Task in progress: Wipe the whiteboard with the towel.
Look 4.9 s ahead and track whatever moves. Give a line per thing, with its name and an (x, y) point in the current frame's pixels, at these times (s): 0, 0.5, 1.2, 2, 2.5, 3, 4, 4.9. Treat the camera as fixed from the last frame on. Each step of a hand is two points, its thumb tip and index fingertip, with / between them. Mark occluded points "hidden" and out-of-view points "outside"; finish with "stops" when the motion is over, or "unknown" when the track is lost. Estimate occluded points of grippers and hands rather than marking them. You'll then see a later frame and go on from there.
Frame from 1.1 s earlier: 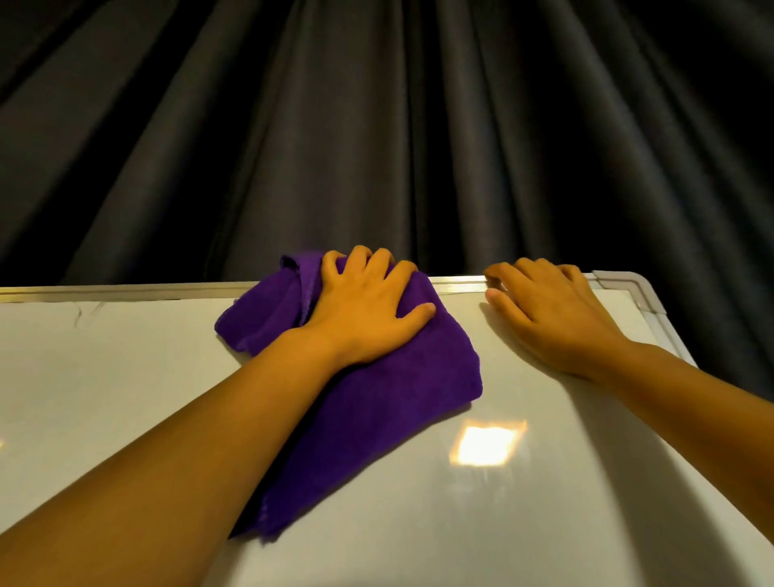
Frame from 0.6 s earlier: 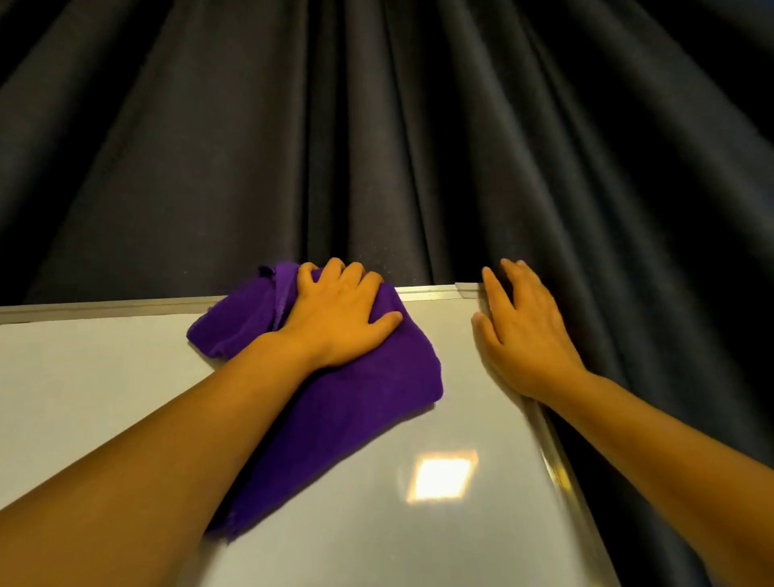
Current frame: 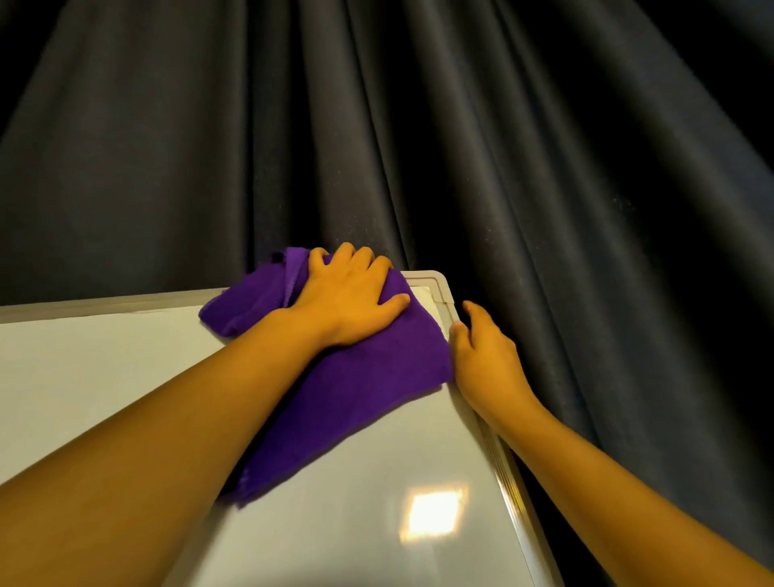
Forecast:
purple towel: (336, 359) (384, 340) (381, 393) (382, 522) outside outside outside outside
left hand: (408, 292)/(387, 266) (446, 262)/(452, 240) (471, 362)/(482, 331) (528, 502)/(497, 490) outside outside outside outside
right hand: (459, 320)/(462, 303) (484, 362)/(472, 388) (461, 375)/(539, 332) (481, 582)/(501, 494) outside outside unknown

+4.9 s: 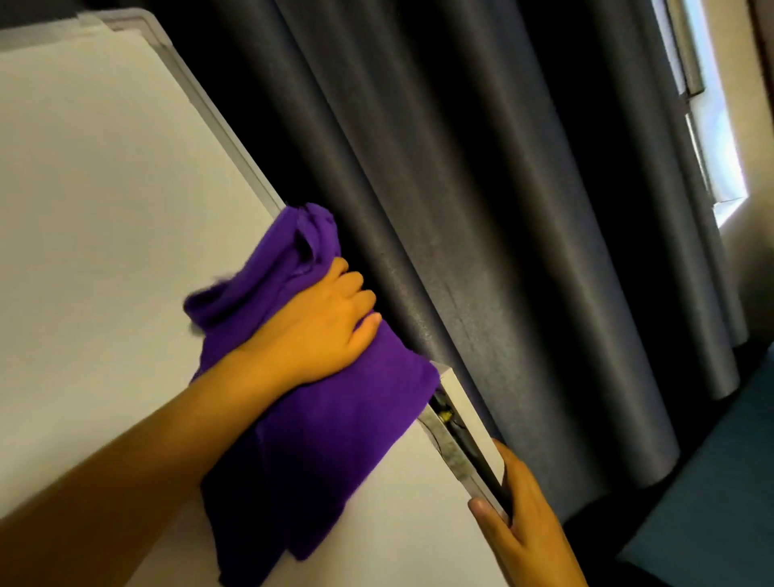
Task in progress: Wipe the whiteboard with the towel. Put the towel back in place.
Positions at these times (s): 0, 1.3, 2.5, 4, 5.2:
purple towel: (308, 387) (291, 390) outside outside outside
left hand: (376, 309)/(353, 316) (267, 389)/(297, 319) (681, 268)/(685, 244) outside outside
right hand: (462, 494)/(487, 435) (305, 460)/(329, 386) outside outside outside

